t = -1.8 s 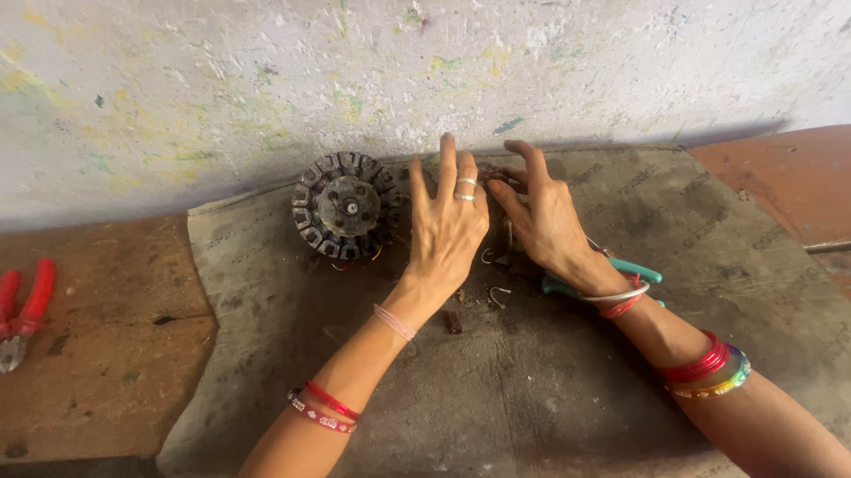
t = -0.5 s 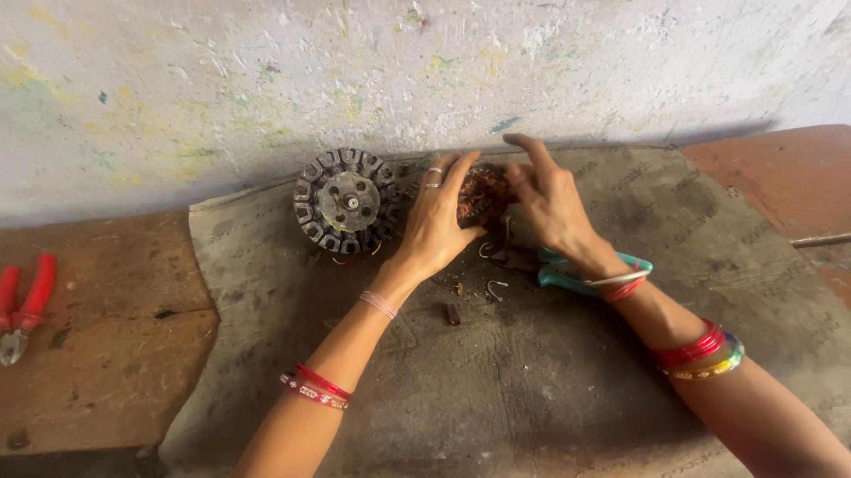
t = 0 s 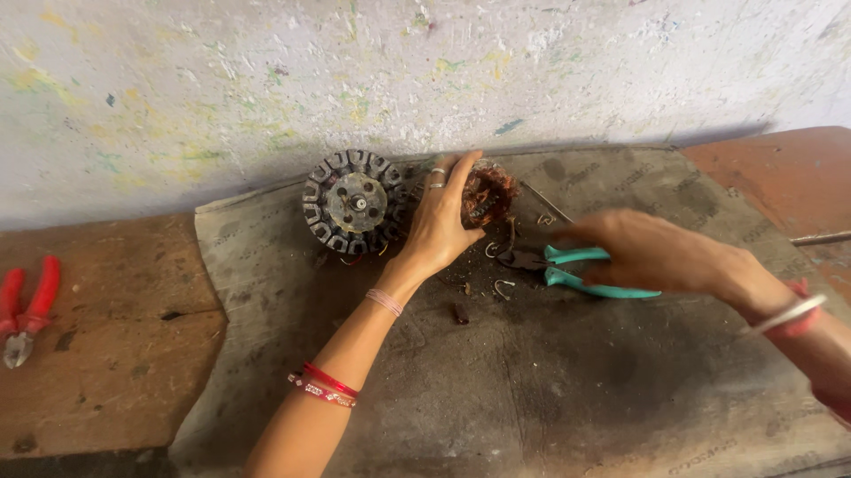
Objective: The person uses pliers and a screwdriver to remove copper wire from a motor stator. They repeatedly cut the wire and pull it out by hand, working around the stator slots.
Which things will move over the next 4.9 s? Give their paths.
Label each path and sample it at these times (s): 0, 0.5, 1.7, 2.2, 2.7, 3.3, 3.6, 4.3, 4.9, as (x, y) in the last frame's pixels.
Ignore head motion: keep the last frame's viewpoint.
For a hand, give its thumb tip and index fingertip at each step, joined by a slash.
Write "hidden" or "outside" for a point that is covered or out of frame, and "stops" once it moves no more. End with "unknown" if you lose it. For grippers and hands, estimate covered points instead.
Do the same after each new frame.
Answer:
teal-handled cutting pliers: (562, 267) (561, 271) (546, 248) (541, 247) (534, 244) (528, 244) (527, 243) (527, 243) (532, 248)
left hand: (484, 235)/(480, 152) (484, 236)/(481, 156) (448, 203)/(492, 160) (450, 197)/(498, 163) (467, 197)/(514, 174) (450, 199)/(503, 167) (458, 192)/(504, 165) (483, 222)/(479, 153) (451, 214)/(493, 163)
right hand: (580, 273)/(529, 234) (585, 279)/(581, 262) (530, 247)/(550, 273) (523, 246)/(544, 270) (513, 242)/(531, 261) (517, 239)/(533, 242) (514, 239)/(527, 243) (517, 239)/(531, 239) (516, 246)/(531, 266)

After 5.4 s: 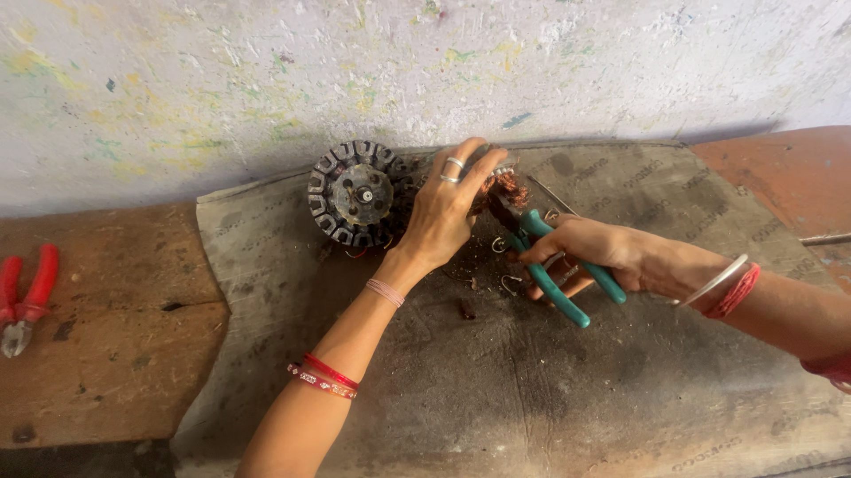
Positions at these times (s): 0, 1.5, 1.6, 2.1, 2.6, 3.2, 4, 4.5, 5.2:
small stator with copper windings: (496, 186) (488, 179) (489, 176) (485, 169) (493, 176) (490, 176) (492, 189) stops
teal-handled cutting pliers: (537, 242) (525, 240) (527, 239) (534, 237) (532, 238) (529, 236) (556, 234) (558, 265) (558, 265)
left hand: (454, 199)/(501, 154) (494, 206)/(490, 137) (489, 206)/(490, 135) (490, 203)/(484, 130) (482, 208)/(493, 136) (465, 200)/(491, 134) (497, 230)/(488, 153) stops
right hand: (526, 251)/(531, 263) (519, 283)/(515, 280) (516, 271)/(520, 272) (528, 250)/(530, 267) (521, 251)/(527, 261) (512, 275)/(524, 278) (561, 244)/(581, 236) (524, 209)/(528, 165) (514, 186)/(496, 132)

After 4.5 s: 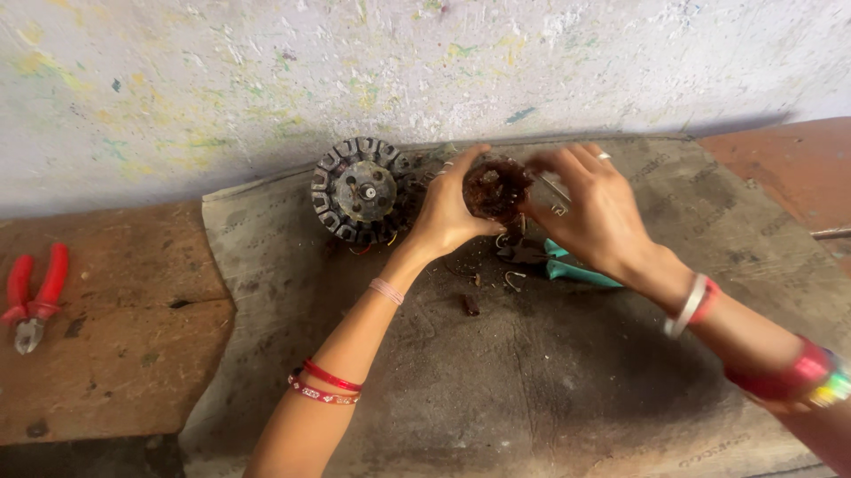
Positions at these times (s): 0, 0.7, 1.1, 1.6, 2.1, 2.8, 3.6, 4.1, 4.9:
left hand: (504, 229)/(485, 145) (503, 228)/(487, 146) (502, 226)/(486, 146) (503, 227)/(491, 149) (503, 226)/(490, 146) (503, 227)/(491, 146) (502, 229)/(489, 146) (510, 227)/(491, 144) (496, 186)/(496, 178)
right hand: (526, 206)/(529, 161) (516, 183)/(496, 128) (509, 188)/(492, 148) (516, 185)/(494, 143) (516, 182)/(528, 147) (496, 185)/(530, 120) (505, 184)/(523, 125) (522, 174)/(528, 123) (517, 175)/(535, 119)

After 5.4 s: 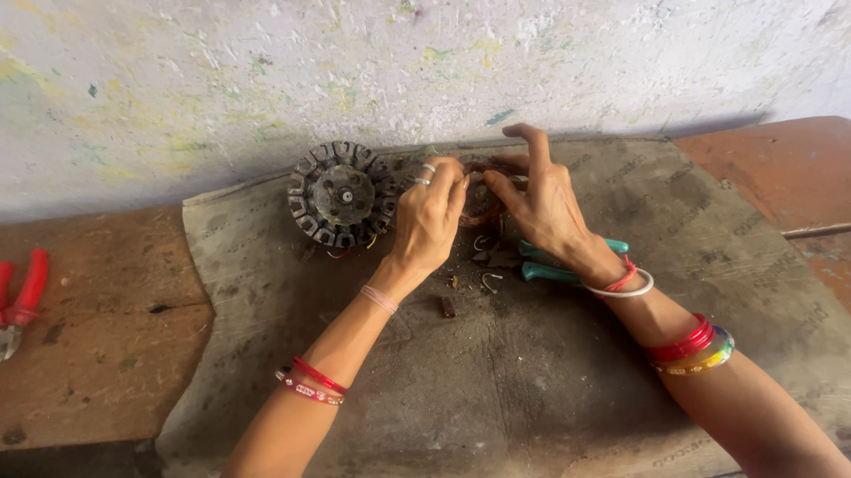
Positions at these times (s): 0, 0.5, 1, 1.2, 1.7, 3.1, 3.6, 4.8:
teal-handled cutting pliers: (537, 263) (537, 263) (537, 263) (537, 263) (537, 263) (537, 263) (537, 263) (536, 233)
left hand: (459, 178)/(458, 181) (476, 208)/(465, 183) (468, 189)/(465, 189) (476, 190)/(474, 191) (489, 200)/(477, 156) (470, 201)/(480, 163) (464, 189)/(466, 156) (472, 182)/(470, 152)
right hand: (492, 176)/(512, 128) (489, 182)/(504, 131) (491, 181)/(507, 132) (495, 177)/(511, 131) (502, 173)/(508, 127) (491, 180)/(491, 145) (545, 227)/(540, 204) (531, 235)/(550, 268)

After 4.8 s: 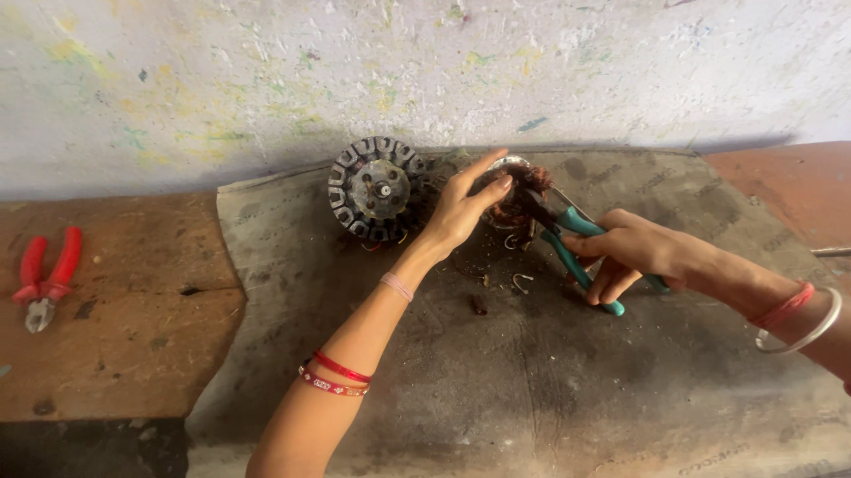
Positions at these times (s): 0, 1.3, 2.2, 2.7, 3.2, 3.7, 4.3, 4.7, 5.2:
teal-handled cutting pliers: (570, 235) (563, 236) (568, 243) (567, 241) (569, 274) stops
left hand: (509, 181)/(505, 152) (507, 181)/(506, 153) (516, 191)/(515, 158) (503, 183)/(507, 154) (497, 179)/(490, 159) (490, 168)/(478, 164) (505, 188)/(499, 178) (503, 198)/(496, 191) (507, 198)/(500, 191)
right hand: (565, 237)/(582, 271) (555, 237)/(570, 264) (557, 242)/(565, 265) (549, 271)/(569, 278) (545, 207)/(559, 172) (520, 172)/(527, 136) (521, 175)/(534, 149) (522, 177)/(532, 152) (516, 177)/(532, 144)

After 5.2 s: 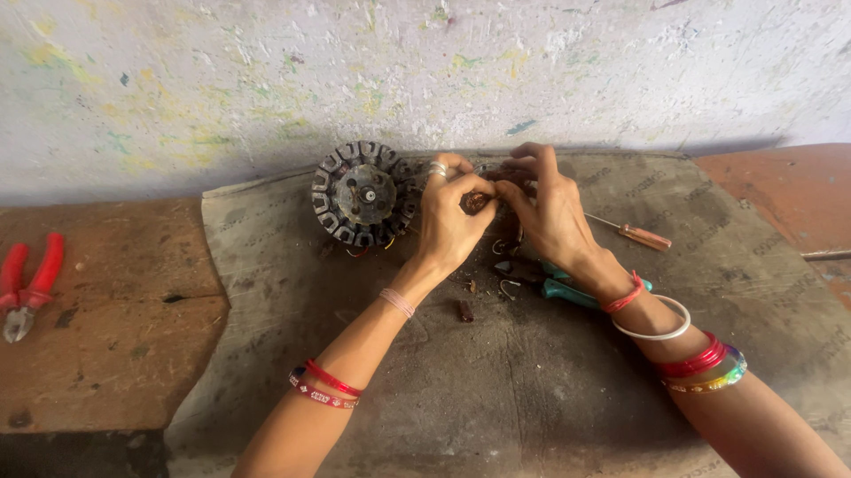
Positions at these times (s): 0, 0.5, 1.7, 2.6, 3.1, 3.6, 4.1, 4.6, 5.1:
teal-handled cutting pliers: (557, 281) (557, 281) (565, 252) (546, 233) (543, 230) (539, 229) (543, 239) (556, 242) (562, 269)
left hand: (496, 205)/(489, 197) (498, 205)/(488, 159) (494, 202)/(498, 165) (491, 191)/(493, 163) (488, 189)/(492, 162) (490, 196)/(494, 164) (498, 201)/(503, 166) (490, 195)/(503, 169) (480, 192)/(482, 185)
right hand: (505, 184)/(521, 150) (526, 179)/(536, 153) (557, 258)/(568, 285) (532, 232)/(543, 253) (526, 231)/(538, 252) (523, 227)/(538, 249) (525, 270)/(533, 269) (547, 273)/(555, 268) (539, 221)/(556, 197)

